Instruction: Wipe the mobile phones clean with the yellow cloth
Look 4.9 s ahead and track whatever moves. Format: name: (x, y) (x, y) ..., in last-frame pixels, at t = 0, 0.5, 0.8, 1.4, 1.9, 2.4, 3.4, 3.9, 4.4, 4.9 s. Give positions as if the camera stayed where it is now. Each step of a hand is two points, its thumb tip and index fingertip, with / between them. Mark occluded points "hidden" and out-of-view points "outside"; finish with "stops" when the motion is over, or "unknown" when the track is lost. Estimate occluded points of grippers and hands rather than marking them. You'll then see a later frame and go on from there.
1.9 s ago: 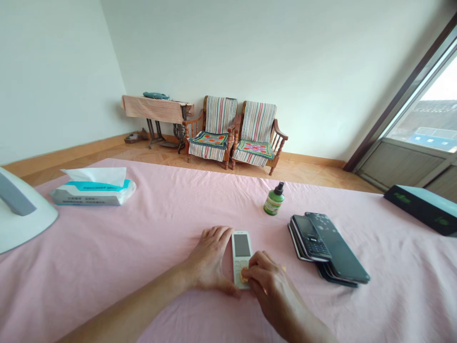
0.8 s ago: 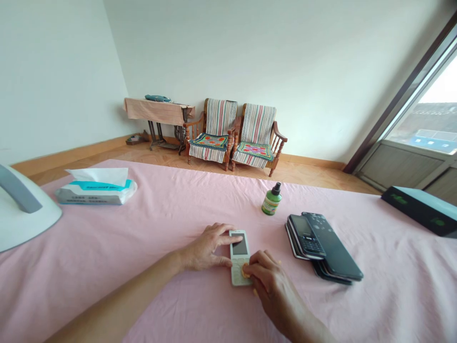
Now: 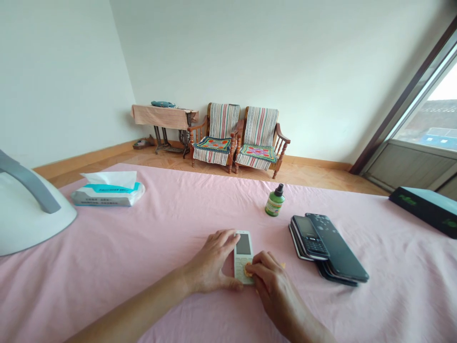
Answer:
yellow cloth: (248, 271) (250, 277) (250, 276) (277, 271) (279, 268) (278, 271) (245, 274) (249, 281) (243, 268) (265, 282)
left hand: (245, 295)/(242, 238) (245, 296)/(245, 244) stops
right hand: (255, 274)/(243, 279) (253, 280)/(245, 291) (253, 280)/(245, 291) (247, 281)/(239, 294) (248, 282)/(240, 294) (249, 284)/(240, 295) (254, 282)/(242, 287) (253, 278)/(245, 288) (253, 278)/(241, 286) (267, 270)/(255, 272)

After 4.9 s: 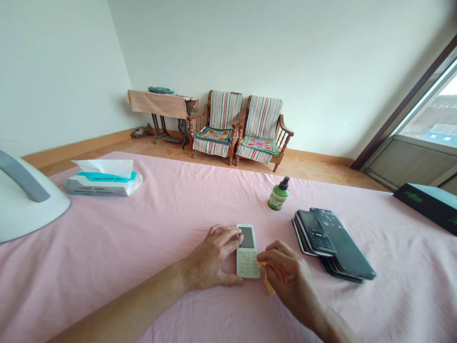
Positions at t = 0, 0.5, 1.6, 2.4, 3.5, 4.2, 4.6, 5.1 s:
white keypad phone with green trim: (247, 251) (247, 250) (247, 248) (247, 249) (246, 249) (247, 249) (246, 238) (245, 237)
yellow cloth: (268, 277) (255, 264) (255, 264) (267, 283) (246, 270) (272, 282) (272, 277) (272, 271)
left hand: (246, 289)/(249, 240) (246, 289)/(249, 240) (244, 288)/(249, 239) (244, 288)/(248, 239) (244, 287)/(248, 239) (242, 282)/(254, 243) (235, 255)/(242, 255) (235, 252)/(240, 253)
right hand: (271, 265)/(259, 267) (262, 267)/(252, 275) (261, 267)/(252, 276) (266, 263)/(255, 266) (254, 269)/(243, 276) (257, 254)/(255, 259) (264, 243)/(261, 246) (269, 237)/(264, 238)

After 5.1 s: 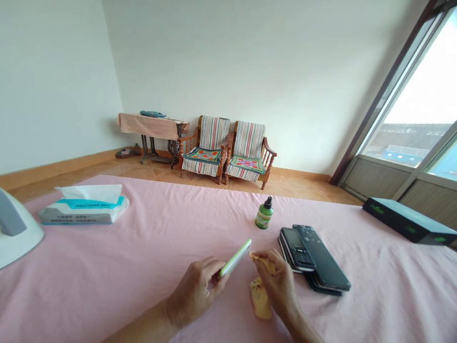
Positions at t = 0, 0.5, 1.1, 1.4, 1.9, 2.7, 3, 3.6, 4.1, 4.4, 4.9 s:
yellow cloth: (261, 293) (252, 276) (246, 268) (248, 267) (232, 261) (256, 280) (245, 275) (251, 270) (249, 274) stops
left hand: (226, 276)/(231, 277) (227, 277)/(233, 277) (227, 276)/(234, 274) (226, 277)/(234, 273) (228, 276)/(233, 278) (230, 280)/(230, 284) (227, 277)/(232, 278) (220, 275)/(230, 269) (221, 261)/(224, 262) (226, 263)/(229, 263) (225, 265)/(228, 264)
right hand: (257, 258)/(253, 259) (249, 249)/(240, 250) (249, 253)/(239, 249) (252, 249)/(243, 246) (240, 267)/(229, 261) (229, 283)/(217, 281) (243, 264)/(234, 259) (260, 250)/(254, 247) (252, 253)/(248, 253) (252, 259)/(247, 261) (253, 254)/(247, 252)

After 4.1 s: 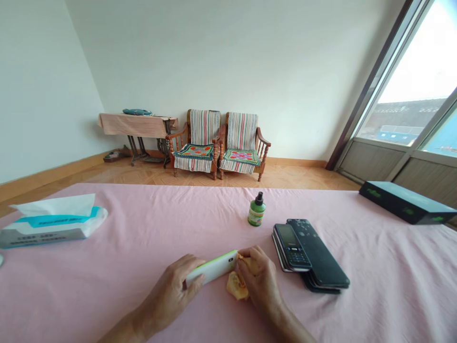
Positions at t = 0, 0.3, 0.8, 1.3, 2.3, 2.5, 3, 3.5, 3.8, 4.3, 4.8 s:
white keypad phone with green trim: (212, 270) (214, 270) (215, 270) (214, 270) (214, 274) (211, 272) (210, 275) (210, 273) (210, 273) (213, 278) (217, 278)
yellow cloth: (238, 284) (237, 285) (237, 284) (237, 287) (236, 295) (234, 297) (235, 296) (236, 295) (232, 296) (235, 289) (232, 292)
left hand: (205, 274)/(210, 273) (211, 276)/(215, 273) (209, 277)/(214, 275) (209, 277)/(212, 275) (211, 279)/(214, 274) (207, 270)/(210, 258) (189, 297)/(213, 263) (199, 281)/(216, 262) (203, 281)/(219, 264) (197, 294)/(213, 284) (201, 302)/(222, 278)
right hand: (241, 259)/(237, 259) (243, 265)/(236, 268) (242, 260)/(235, 259) (242, 265)/(235, 268) (242, 265)/(234, 268) (241, 268)/(231, 272) (239, 267)/(230, 270) (239, 263)/(231, 265) (238, 266)/(228, 262) (244, 259)/(234, 254) (239, 268)/(227, 266)

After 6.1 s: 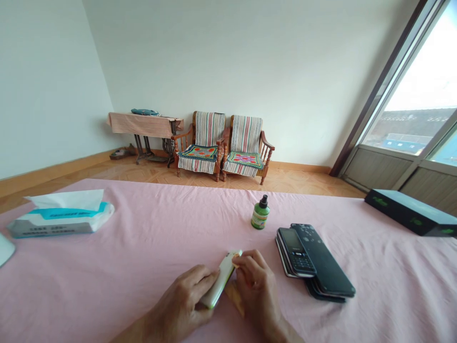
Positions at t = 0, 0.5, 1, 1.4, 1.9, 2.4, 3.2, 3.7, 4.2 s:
white keypad phone with green trim: (221, 278) (221, 273) (221, 271) (222, 270) (223, 271) (222, 273) (222, 270) (217, 273) (214, 268)
yellow cloth: (235, 293) (230, 299) (219, 274) (218, 277) (220, 276) (235, 297) (226, 271) (237, 299) (231, 302)
left hand: (201, 304)/(227, 280) (208, 293)/(225, 279) (215, 288)/(226, 282) (218, 292)/(228, 282) (215, 291)/(228, 279) (213, 288)/(227, 277) (213, 290)/(227, 279) (206, 284)/(219, 269) (201, 278)/(219, 266)
right hand: (241, 271)/(231, 268) (236, 279)/(223, 275) (226, 287)/(211, 283) (225, 290)/(209, 286) (230, 284)/(215, 283) (241, 270)/(229, 266) (233, 278)/(220, 276) (242, 268)/(231, 264) (234, 276)/(222, 274)

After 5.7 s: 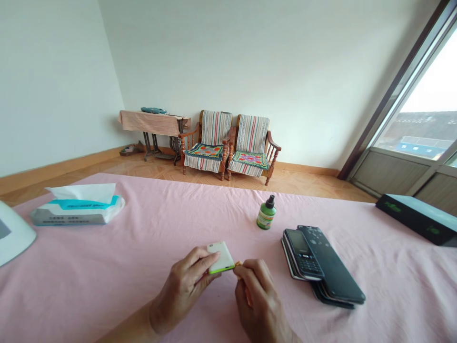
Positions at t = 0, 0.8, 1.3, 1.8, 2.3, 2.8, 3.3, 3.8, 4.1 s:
white keypad phone with green trim: (221, 257) (227, 261) (228, 261) (228, 262) (227, 262) (228, 261) (228, 262) (228, 262) (230, 270)
yellow cloth: (239, 267) (238, 274) (237, 275) (224, 281) (226, 276) (224, 278) (222, 277) (223, 279) (254, 317)
left hand: (214, 269)/(223, 255) (221, 277)/(230, 260) (222, 276)/(230, 261) (223, 277)/(231, 262) (224, 279)/(233, 265) (226, 282)/(235, 268) (226, 283)/(234, 267) (227, 287)/(235, 275) (224, 297)/(233, 282)
right hand: (243, 279)/(230, 274) (243, 292)/(232, 282) (239, 291)/(229, 280) (235, 294)/(220, 285) (230, 295)/(218, 279) (234, 293)/(219, 286) (230, 294)/(216, 286) (228, 295)/(216, 293) (255, 269)/(244, 269)

